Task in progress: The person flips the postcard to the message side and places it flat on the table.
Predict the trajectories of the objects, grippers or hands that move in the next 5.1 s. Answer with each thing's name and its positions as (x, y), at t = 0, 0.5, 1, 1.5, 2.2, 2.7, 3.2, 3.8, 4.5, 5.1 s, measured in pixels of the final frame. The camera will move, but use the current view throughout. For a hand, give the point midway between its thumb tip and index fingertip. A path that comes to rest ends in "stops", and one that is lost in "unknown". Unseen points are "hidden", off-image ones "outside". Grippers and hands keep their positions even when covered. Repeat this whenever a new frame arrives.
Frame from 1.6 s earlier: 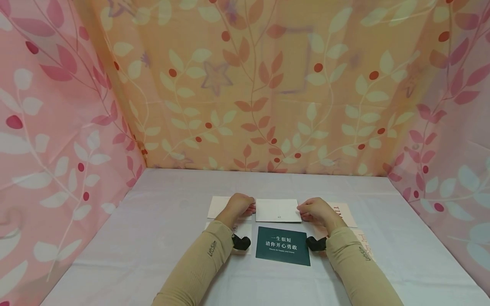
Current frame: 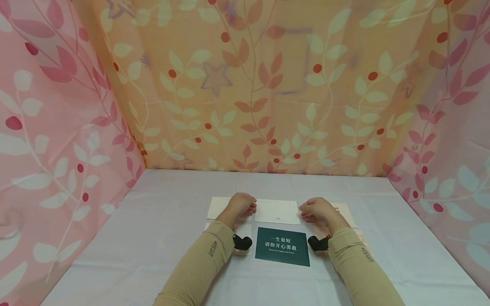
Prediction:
left hand: (254, 202) (263, 199) (275, 200) (287, 203) (304, 209) stops
right hand: (299, 210) (307, 206) (322, 205) (336, 205) (352, 210) stops

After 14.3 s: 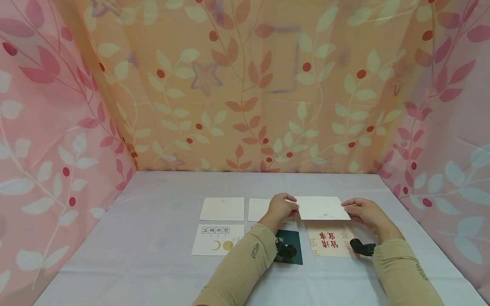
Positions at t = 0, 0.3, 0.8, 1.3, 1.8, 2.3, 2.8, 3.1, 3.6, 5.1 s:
left hand: (297, 205) (296, 203) (295, 206) (296, 204) (295, 205) (294, 205) (294, 204) (295, 204) (295, 205) (297, 216)
right hand: (343, 208) (343, 208) (342, 208) (342, 207) (342, 208) (338, 211) (338, 212) (339, 211) (339, 211) (353, 217)

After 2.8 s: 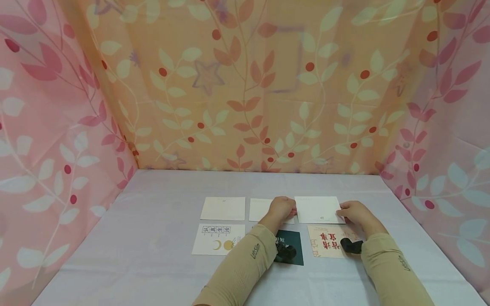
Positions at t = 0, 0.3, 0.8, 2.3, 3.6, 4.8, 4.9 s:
left hand: (295, 204) (296, 205) (296, 205) (299, 216) (306, 226) stops
right hand: (340, 212) (340, 212) (341, 212) (354, 218) (364, 229) stops

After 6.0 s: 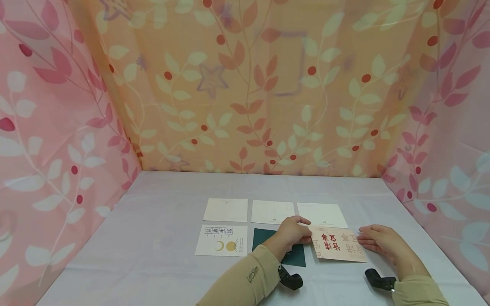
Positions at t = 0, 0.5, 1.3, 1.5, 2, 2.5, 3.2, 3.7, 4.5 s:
peach postcard with red Chinese characters: (338, 243) (337, 243) (335, 238) (333, 237) (333, 234) (332, 228) (331, 223) stops
right hand: (362, 231) (358, 233) (355, 234) (355, 235) (356, 235) (355, 230) (353, 225) stops

